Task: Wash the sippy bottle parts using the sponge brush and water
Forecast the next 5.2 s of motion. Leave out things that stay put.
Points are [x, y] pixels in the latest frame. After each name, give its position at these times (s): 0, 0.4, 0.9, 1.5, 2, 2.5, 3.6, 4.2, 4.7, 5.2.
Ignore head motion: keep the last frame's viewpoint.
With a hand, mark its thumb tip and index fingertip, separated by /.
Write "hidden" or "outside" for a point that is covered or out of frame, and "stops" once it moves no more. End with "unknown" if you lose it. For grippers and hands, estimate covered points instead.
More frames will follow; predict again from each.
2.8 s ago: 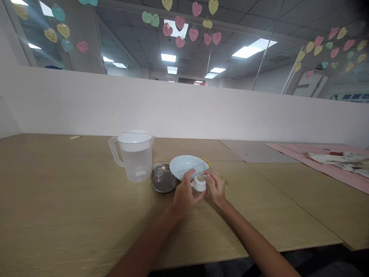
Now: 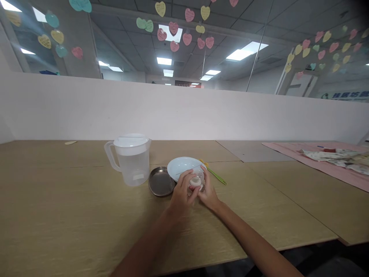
clear dome bottle cap: [196, 178] [195, 179] [196, 179] [196, 176] [201, 177] [209, 177] hidden hidden hidden hidden
left hand: [197, 187]/[197, 176] [194, 187]/[194, 175] [194, 186]/[195, 177] [175, 178]/[165, 163] [202, 195]/[196, 175] [202, 196]/[198, 175] [201, 195]/[196, 177] [201, 195]/[197, 177] [199, 195]/[197, 176] [201, 196]/[190, 170]
right hand: [191, 188]/[201, 167] [192, 186]/[197, 170] [191, 186]/[198, 170] [214, 176]/[222, 159] [202, 179]/[202, 168] [204, 182]/[213, 170] [203, 176]/[194, 172] [202, 176]/[192, 171] [197, 185]/[196, 182] [197, 187]/[192, 177]

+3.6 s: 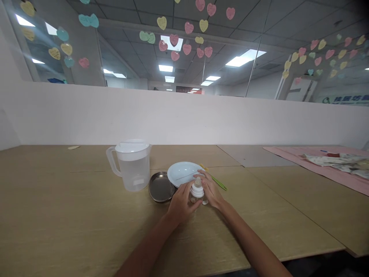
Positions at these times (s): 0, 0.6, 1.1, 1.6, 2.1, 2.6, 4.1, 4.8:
white screw ring with nipple: [198, 188] [198, 188] [198, 187] [199, 186] [205, 186] [207, 174] [216, 171] [207, 175]
left hand: [201, 201]/[196, 182] [201, 201]/[197, 182] [199, 200]/[197, 181] [201, 202]/[190, 175] [206, 206]/[194, 177] [203, 202]/[194, 178] [202, 202]/[197, 181] [202, 203]/[199, 182]
right hand: [203, 181]/[194, 177] [202, 181]/[192, 176] [197, 190]/[196, 188] [197, 193]/[192, 182] [213, 176]/[205, 177] [205, 180]/[204, 170] [215, 172]/[219, 167] [202, 178]/[203, 171]

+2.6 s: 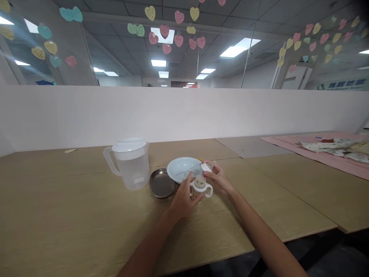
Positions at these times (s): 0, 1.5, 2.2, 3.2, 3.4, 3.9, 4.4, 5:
white screw ring with nipple: [206, 168] [215, 164] [205, 169] [206, 172] [205, 172] [206, 172] [205, 173] [200, 174]
left hand: [203, 195]/[193, 172] [202, 195]/[196, 175] [202, 195]/[198, 176] [204, 199]/[200, 178] [204, 199]/[200, 179] [204, 199]/[200, 178] [204, 199]/[200, 178] [184, 180]/[176, 164]
right hand: [204, 173]/[203, 164] [214, 165]/[217, 159] [202, 172]/[202, 165] [209, 165]/[204, 164] [207, 166]/[206, 160] [205, 169]/[205, 165] [202, 174]/[203, 165] [200, 174]/[202, 167]

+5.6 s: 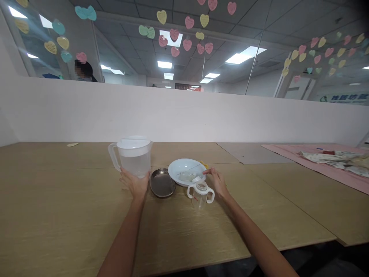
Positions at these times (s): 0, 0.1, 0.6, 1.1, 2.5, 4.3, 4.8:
white screw ring with nipple: [199, 178] [191, 179] stops
translucent lidded water pitcher: [135, 162] [136, 161] [136, 161] [151, 158] [157, 161] hidden hidden
right hand: [213, 168]/[204, 174] [215, 168]/[207, 181] [201, 181]/[199, 185] [203, 181]/[199, 186] [203, 180]/[201, 188] [203, 180]/[202, 190] [213, 175]/[209, 176]

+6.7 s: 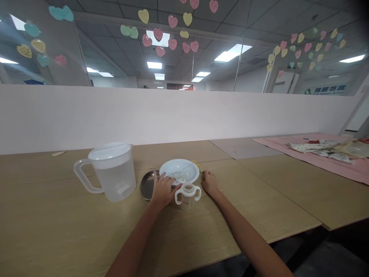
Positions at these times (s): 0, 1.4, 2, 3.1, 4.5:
yellow sponge brush with green handle: [202, 172] [199, 165] [189, 179] [196, 170] [191, 172]
left hand: [179, 185]/[176, 182] [165, 177]/[169, 169] [170, 183]/[177, 172] [171, 176]/[160, 164] [171, 178]/[174, 179]
right hand: [206, 181]/[203, 174] [210, 172]/[204, 169] [202, 180]/[197, 181] [207, 178]/[202, 177] [202, 178]/[199, 178]

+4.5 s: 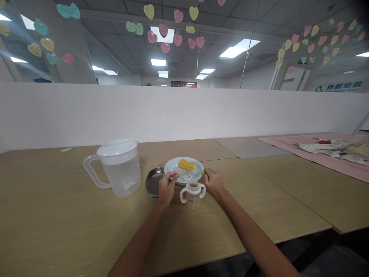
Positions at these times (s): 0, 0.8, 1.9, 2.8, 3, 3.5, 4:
thin clear straw with white tip: hidden [174, 177] [155, 183] [153, 186] stops
left hand: [177, 175]/[179, 176] [172, 174]/[175, 176] [154, 166]/[156, 170] [176, 179]/[172, 169] [176, 178]/[173, 170] [176, 180]/[177, 177] [177, 180]/[176, 173]
right hand: [207, 176]/[204, 176] [203, 174]/[196, 170] [211, 168]/[207, 164] [205, 171]/[200, 170] stops

